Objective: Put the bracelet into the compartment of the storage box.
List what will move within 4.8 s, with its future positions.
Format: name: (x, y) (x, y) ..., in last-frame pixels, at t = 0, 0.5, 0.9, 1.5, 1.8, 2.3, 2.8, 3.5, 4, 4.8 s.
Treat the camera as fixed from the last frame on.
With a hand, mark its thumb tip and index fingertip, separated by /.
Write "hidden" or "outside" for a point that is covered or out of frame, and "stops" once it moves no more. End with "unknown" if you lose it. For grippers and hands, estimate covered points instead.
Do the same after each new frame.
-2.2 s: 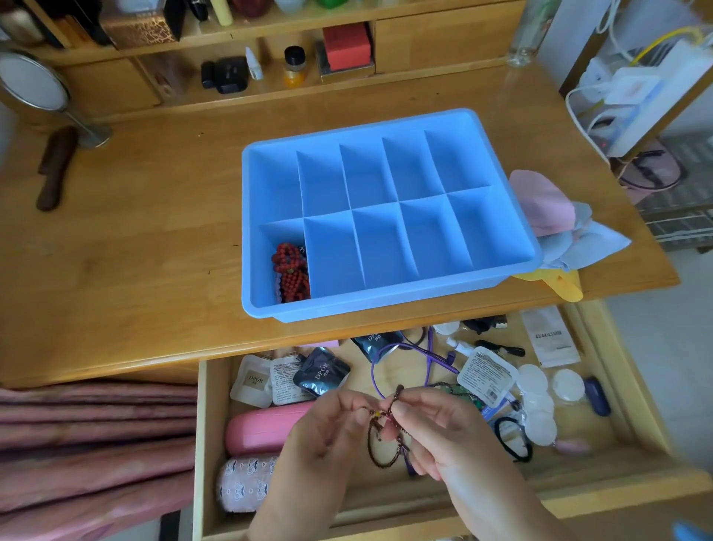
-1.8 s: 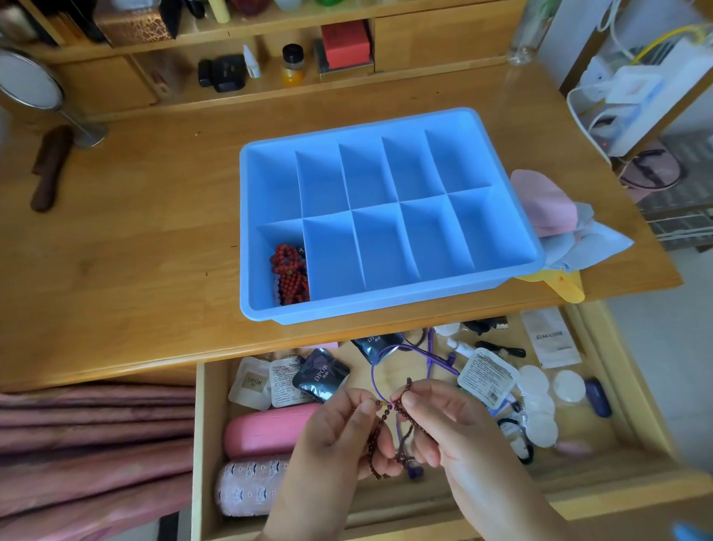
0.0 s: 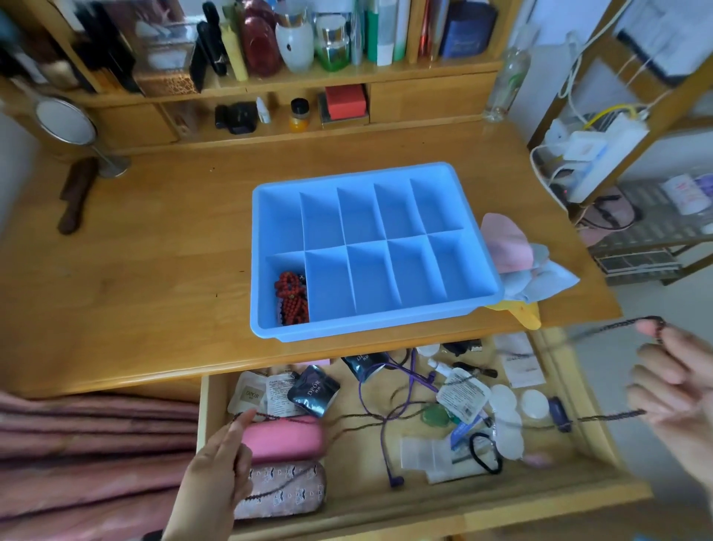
dark red bead bracelet strand: (596, 368) outside (459, 471) (463, 399) (529, 285) (435, 259) (399, 264) (357, 234) (373, 209) (354, 181)
dark red bead bracelet strand: (306, 446) (324, 428) (343, 407) (354, 432) stops
left hand: (237, 423)/(258, 409) (318, 446)/(303, 485) (341, 409)/(352, 447) (439, 372)/(440, 394) (355, 383)/(368, 404) (178, 352)/(189, 348) (395, 158)/(377, 165) (126, 245)/(140, 232) (343, 132)/(334, 83) (285, 151)/(226, 186)

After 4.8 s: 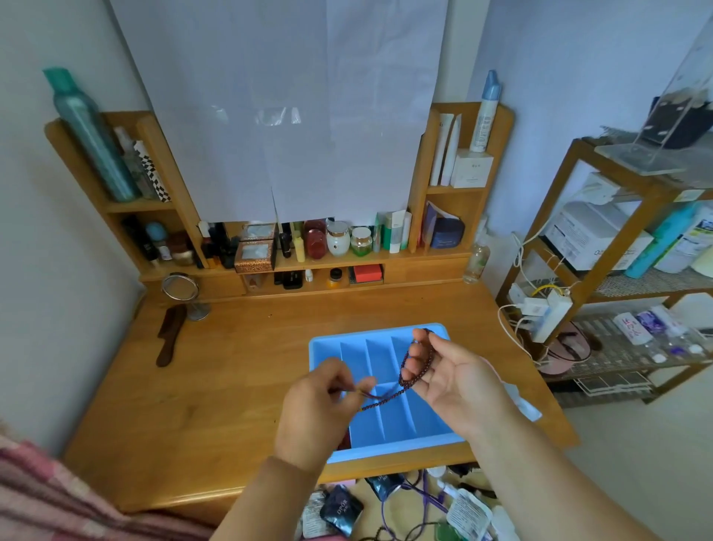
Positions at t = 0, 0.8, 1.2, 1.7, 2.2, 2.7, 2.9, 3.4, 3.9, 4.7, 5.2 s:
dark red bead bracelet strand: (399, 382) (365, 392) (354, 417) (336, 421) (337, 425) (337, 419) stops
dark red bead bracelet strand: outside outside outside outside outside outside outside outside outside outside (400, 521)
left hand: (374, 376)/(350, 392) (336, 389)/(345, 382) (324, 415)/(324, 411) (325, 392)/(328, 389) (336, 395)/(341, 396) (306, 432)/(318, 431) outside/(337, 536) outside outside (338, 508)/(345, 518) (321, 506)/(328, 505)
right hand: (426, 335)/(409, 336) (386, 391)/(377, 370) (373, 412)/(380, 401) (347, 483)/(346, 472) (306, 486)/(336, 462) outside/(354, 529) outside outside outside outside (489, 512)/(491, 520)

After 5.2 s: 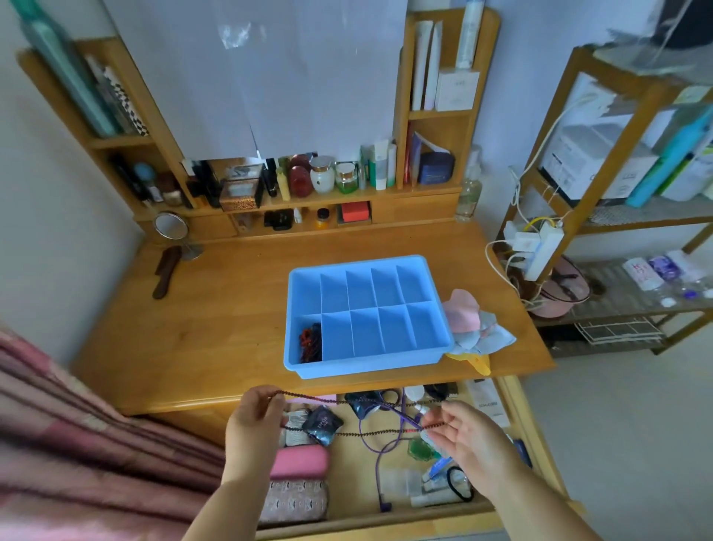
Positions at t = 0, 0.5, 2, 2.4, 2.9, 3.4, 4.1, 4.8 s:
dark red bead bracelet strand: (356, 416) (365, 404) (345, 354) (326, 394) (338, 360) (308, 342) (308, 338) (314, 344)
left hand: (280, 398)/(284, 396) (367, 360)/(372, 362) (297, 366)/(304, 362) (330, 353)/(339, 328) (332, 360)/(343, 324) (285, 339)/(287, 322) (293, 315)/(291, 313) (304, 315)/(312, 319)
right hand: (439, 409)/(439, 415) (365, 379)/(369, 387) (364, 318)/(347, 309) (315, 345)/(299, 334) (322, 337)/(303, 318) (319, 347)/(317, 321) (311, 387)/(310, 365) (271, 377)/(301, 377)

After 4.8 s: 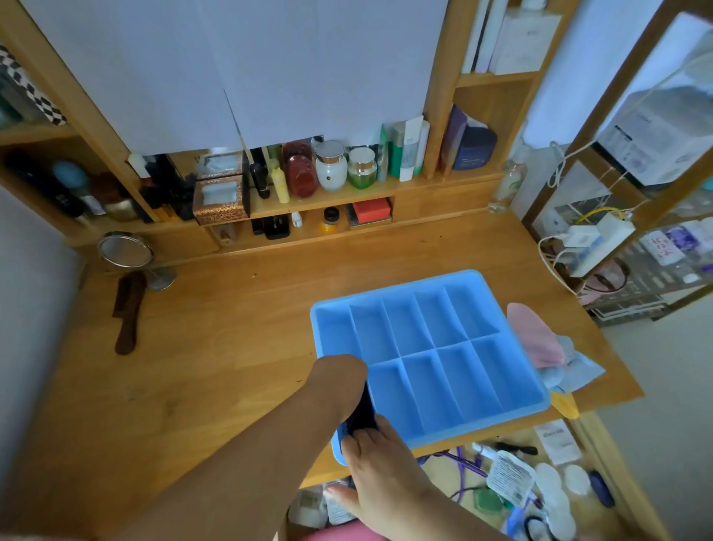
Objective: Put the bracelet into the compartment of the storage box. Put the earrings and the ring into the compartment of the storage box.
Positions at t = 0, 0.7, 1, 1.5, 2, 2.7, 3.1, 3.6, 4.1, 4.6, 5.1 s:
left hand: (343, 373)/(351, 373) (335, 484)/(349, 469) outside outside outside outside outside/(444, 530) outside outside outside outside
right hand: (323, 487)/(358, 468) outside outside outside outside/(475, 518) (471, 522)/(465, 533) (502, 536)/(499, 535) outside/(485, 539) (500, 539)/(501, 537) outside (468, 537)/outside

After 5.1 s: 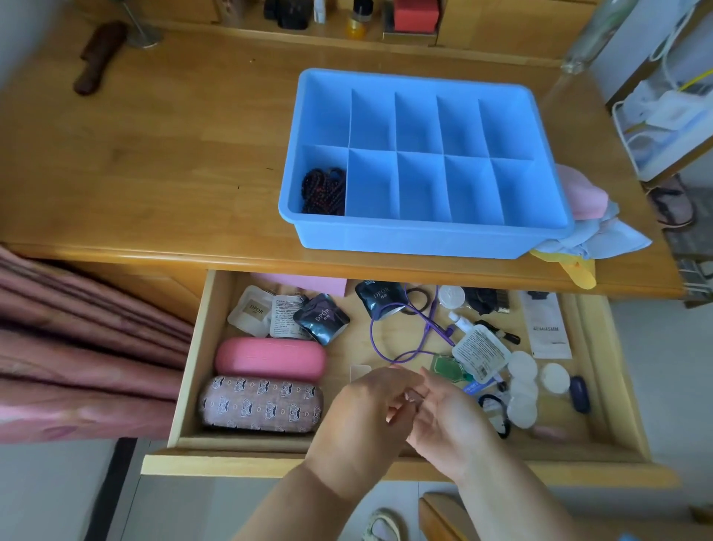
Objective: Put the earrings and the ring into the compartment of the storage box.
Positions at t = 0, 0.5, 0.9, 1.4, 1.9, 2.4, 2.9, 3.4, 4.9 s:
silver earrings: (410, 397) (378, 386) (374, 382) (364, 373) stops
gold ring: (428, 414) (428, 414) (428, 414) (428, 414) (426, 412) (430, 397) (429, 375) (372, 395) (362, 391)
left hand: (409, 400)/(434, 381) (293, 391)/(308, 372) (293, 390)/(309, 374) (293, 390)/(309, 375) (296, 387)/(310, 379) (299, 391)/(313, 380) (400, 401)/(415, 373) (365, 403)/(383, 403) (328, 392)/(342, 382)
right hand: (414, 369)/(386, 373) (377, 375)/(359, 366) (373, 373)/(364, 360) (408, 358)/(397, 348) (419, 408)/(428, 408) (425, 395)/(426, 399) (433, 386)/(422, 375) (378, 385)/(382, 389) (467, 422)/(456, 402)

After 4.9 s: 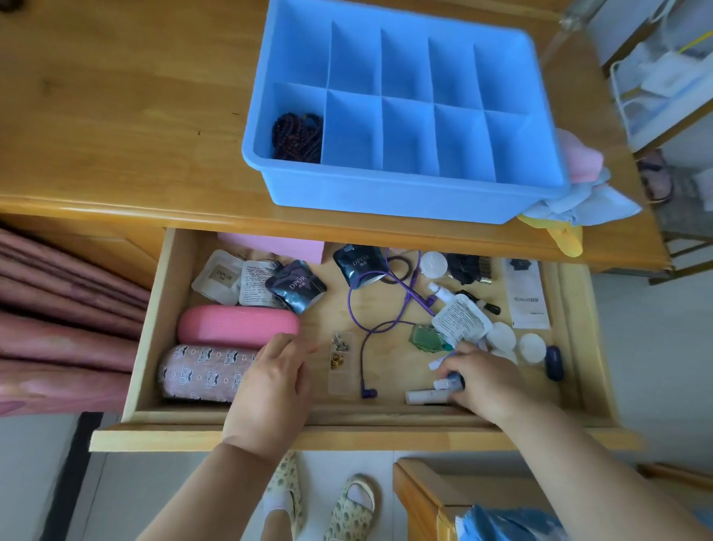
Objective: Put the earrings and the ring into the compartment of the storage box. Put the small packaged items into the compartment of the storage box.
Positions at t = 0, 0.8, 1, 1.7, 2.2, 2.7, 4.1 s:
small clear plastic jewelry case: (341, 364) (341, 364) (336, 359) (285, 313) (303, 68) (361, 136) (354, 150)
silver earrings: (340, 345) (340, 345) (337, 343) (285, 294) (308, 51) hidden hidden
gold ring: (338, 361) (338, 361) (335, 359) (286, 318) (308, 85) hidden (352, 160)
left hand: (302, 362)/(317, 351) (300, 365)/(312, 343) (300, 361)/(311, 338) (283, 365)/(292, 263) (324, 131)/outside (373, 170)/(382, 91) (253, 361)/(257, 326)
right hand: (445, 391)/(434, 371) (352, 363)/(376, 368) (325, 373)/(350, 349) (259, 330)/(297, 303) (362, 211)/(383, 222) (457, 292)/(464, 299) (271, 284)/(302, 262)

